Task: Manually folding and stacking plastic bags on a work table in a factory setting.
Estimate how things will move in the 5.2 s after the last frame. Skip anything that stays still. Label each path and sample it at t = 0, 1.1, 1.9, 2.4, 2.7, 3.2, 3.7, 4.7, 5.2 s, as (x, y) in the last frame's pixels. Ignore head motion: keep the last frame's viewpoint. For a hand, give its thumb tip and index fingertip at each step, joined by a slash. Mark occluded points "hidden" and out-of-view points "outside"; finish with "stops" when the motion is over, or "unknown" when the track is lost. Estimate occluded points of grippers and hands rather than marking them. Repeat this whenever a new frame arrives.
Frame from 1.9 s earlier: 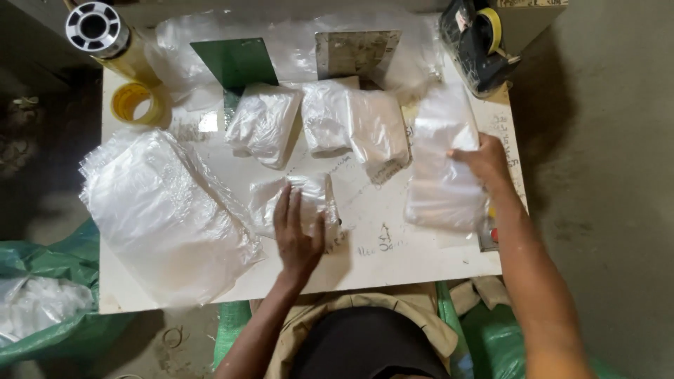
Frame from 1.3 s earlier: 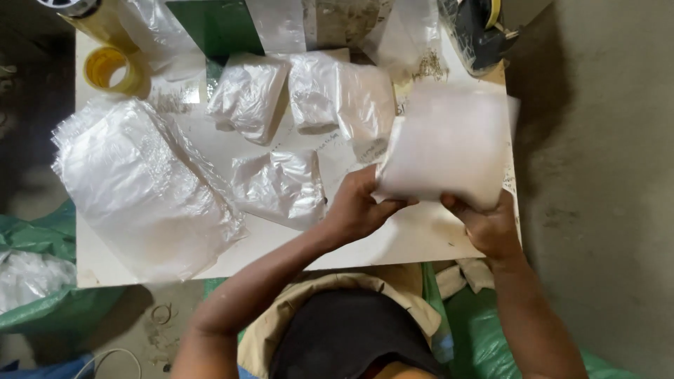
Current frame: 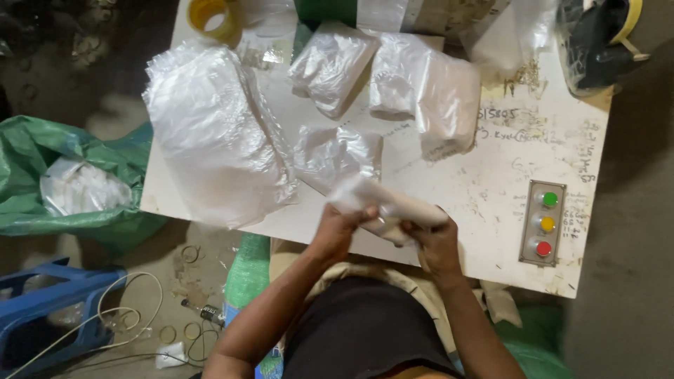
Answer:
folded bundle of clear plastic bags: (337, 158) (347, 165) (368, 245) (515, 257) (429, 249) (391, 243) (405, 218) hidden hidden
stack of clear plastic bags: (390, 205) (356, 157) (378, 234) (546, 248) (436, 244) (410, 227) (418, 204) (378, 191) (383, 214)
clear plastic wrapper bag: hidden hidden (213, 149) (411, 221) (431, 207) (394, 222) (409, 187) (388, 205) (385, 218)
left hand: (377, 211)/(367, 185) (342, 174)/(307, 155) (220, 184)/(219, 189) (380, 181)/(409, 201) (382, 209)/(375, 191) (381, 212)/(374, 205) (373, 208)/(384, 196) (432, 301)/(446, 299) (383, 244)/(390, 214)
right hand: (405, 222)/(418, 212) (375, 175)/(380, 164) (383, 248)/(380, 215) (536, 263)/(548, 251) (431, 277)/(434, 241) (399, 235)/(413, 207) (411, 218)/(420, 199) (409, 186)/(392, 179) (445, 171)/(459, 148)

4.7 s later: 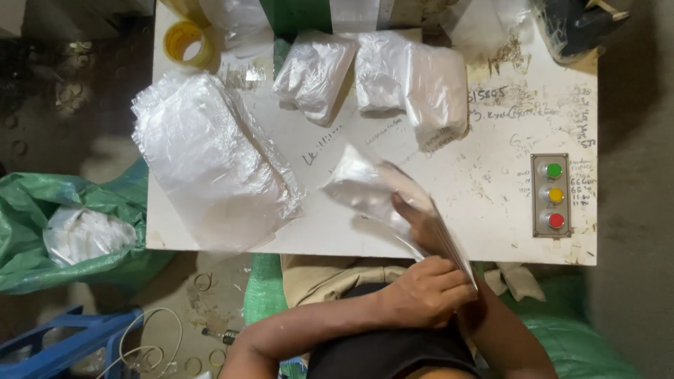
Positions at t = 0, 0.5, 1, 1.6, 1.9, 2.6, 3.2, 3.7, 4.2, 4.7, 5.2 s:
stack of clear plastic bags: (384, 195) (394, 220) (400, 202) (393, 239) (393, 256) (358, 193) (367, 188) (377, 196) (375, 198) (411, 208) (330, 115)
clear plastic wrapper bag: (395, 205) (394, 218) (405, 200) (393, 239) (393, 256) (363, 191) (372, 185) (380, 198) (380, 201) (414, 209) (327, 114)
left hand: (456, 295)/(470, 291) (396, 244)/(398, 214) (386, 207)/(386, 183) (394, 210)/(387, 208) (395, 231)/(382, 226) (362, 214)/(358, 203) (394, 200)/(389, 198) (403, 220)/(404, 222) (401, 220)/(403, 220) (409, 215)/(406, 215) (325, 131)/(314, 111)
right hand: (412, 184)/(394, 178) (446, 163)/(456, 138) (357, 203)/(368, 158) (403, 211)/(403, 203) (403, 228)/(408, 223) outside/(639, 8) (600, 28)/(598, 44) (620, 29)/(627, 44) (594, 82)/(600, 84) (405, 216)/(406, 232) (432, 95)/(480, 74)

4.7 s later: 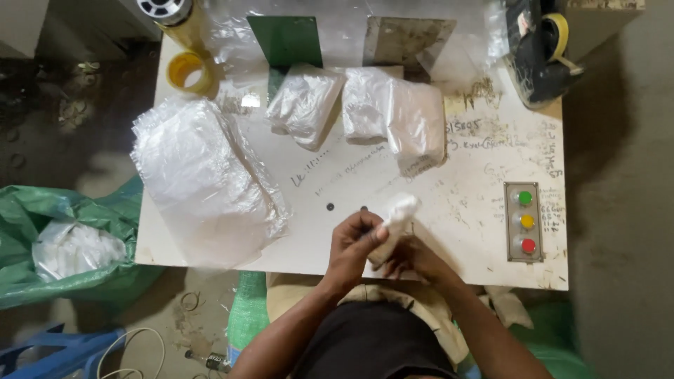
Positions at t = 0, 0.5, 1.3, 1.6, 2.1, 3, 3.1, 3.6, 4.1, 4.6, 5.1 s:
stack of clear plastic bags: (393, 226) (309, 136) (292, 107) (280, 105) (277, 82) (286, 89) (287, 91) stops
clear plastic wrapper bag: (393, 226) (313, 137) hidden hidden hidden hidden hidden hidden hidden hidden hidden
white packet of folded bags: (305, 104) (305, 104) (297, 99) (290, 109) hidden hidden hidden hidden hidden hidden hidden
white packet of folded bags: (365, 104) (365, 104) (356, 112) (326, 114) hidden hidden hidden hidden hidden hidden hidden
pinkish packet of folded bags: (417, 126) (413, 120) (375, 102) (342, 97) (283, 81) (287, 86) stops
single clear plastic bag: hidden hidden hidden hidden hidden hidden hidden (492, 60) (383, 140) (364, 136) (364, 136)
stack of clear plastic bags: hidden hidden hidden hidden (272, 11) (272, 11) (272, 11) (272, 11) (272, 11) (265, 18) (185, 14)
stack of clear plastic bags: hidden hidden hidden hidden (442, 12) (442, 12) (442, 12) (442, 12) (442, 12) (434, 14) (477, 17)
left hand: (385, 231)/(383, 231) (310, 152)/(301, 134) (309, 119)/(278, 100) (281, 76)/(281, 97) (277, 56)/(271, 80) (284, 66)/(271, 84) (260, 59)/(266, 90) (230, 55)/(235, 77) (201, 26)/(229, 77) outside/(249, 12) (211, 25)/(191, 28)
right hand: (386, 234)/(388, 249) (410, 123)/(453, 105) (356, 115)/(376, 94) (334, 108)/(344, 96) (281, 56)/(301, 72) (301, 79)/(319, 83) (338, 104)/(342, 101) (463, 91)/(491, 70) (431, 141)/(430, 139) (445, 4)/(490, 8) (492, 64)/(503, 59)

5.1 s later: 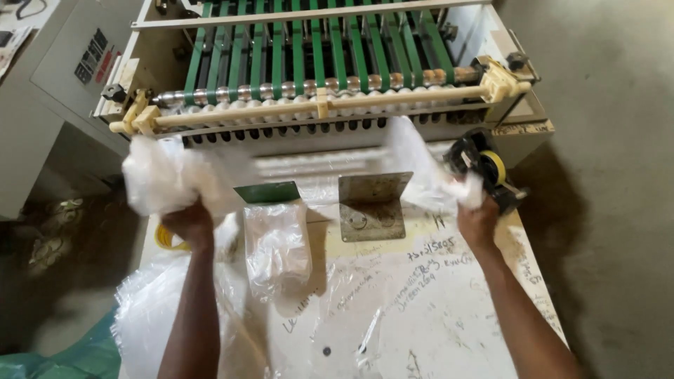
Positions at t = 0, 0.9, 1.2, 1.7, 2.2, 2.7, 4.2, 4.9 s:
stack of clear plastic bags: (177, 177) (360, 361) (383, 356) (422, 304) (381, 332) (376, 338) (334, 346) (334, 346)
stack of clear plastic bags: (432, 168) (463, 271) (463, 271) (463, 271) (463, 271) (463, 271) outside (462, 367)
left hand: (202, 190)/(184, 195) (340, 347)/(341, 327) (349, 361)/(345, 352) (387, 335)/(378, 309) (366, 342)/(360, 339) (379, 351)/(364, 331) (444, 341)/(427, 322) (426, 341)/(435, 349)
right hand: (453, 199)/(461, 193) (382, 319)/(367, 313) (436, 325)/(407, 339) (417, 346)/(412, 327) outside/(412, 334) (381, 363)/(383, 330) (452, 341)/(450, 339) (468, 374)/(455, 355)

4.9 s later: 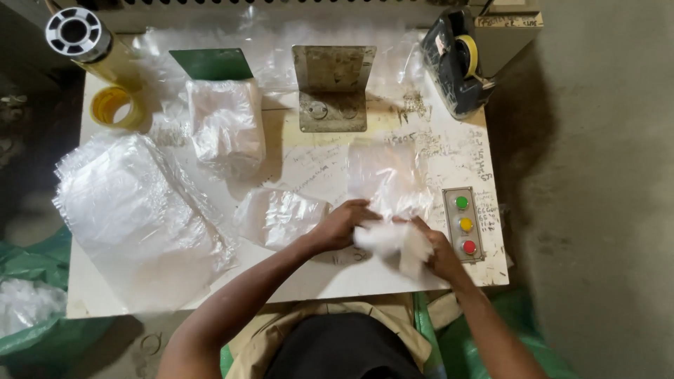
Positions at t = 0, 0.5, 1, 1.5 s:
stack of clear plastic bags: (395, 237) (392, 202) (372, 218) (414, 222)
left hand: (370, 222)/(378, 230) (367, 186)/(345, 170) (378, 240)/(373, 219) (287, 227)/(293, 216)
right hand: (406, 251)/(397, 237) (389, 223)/(394, 197) (382, 239)/(392, 222) (422, 227)/(437, 213)

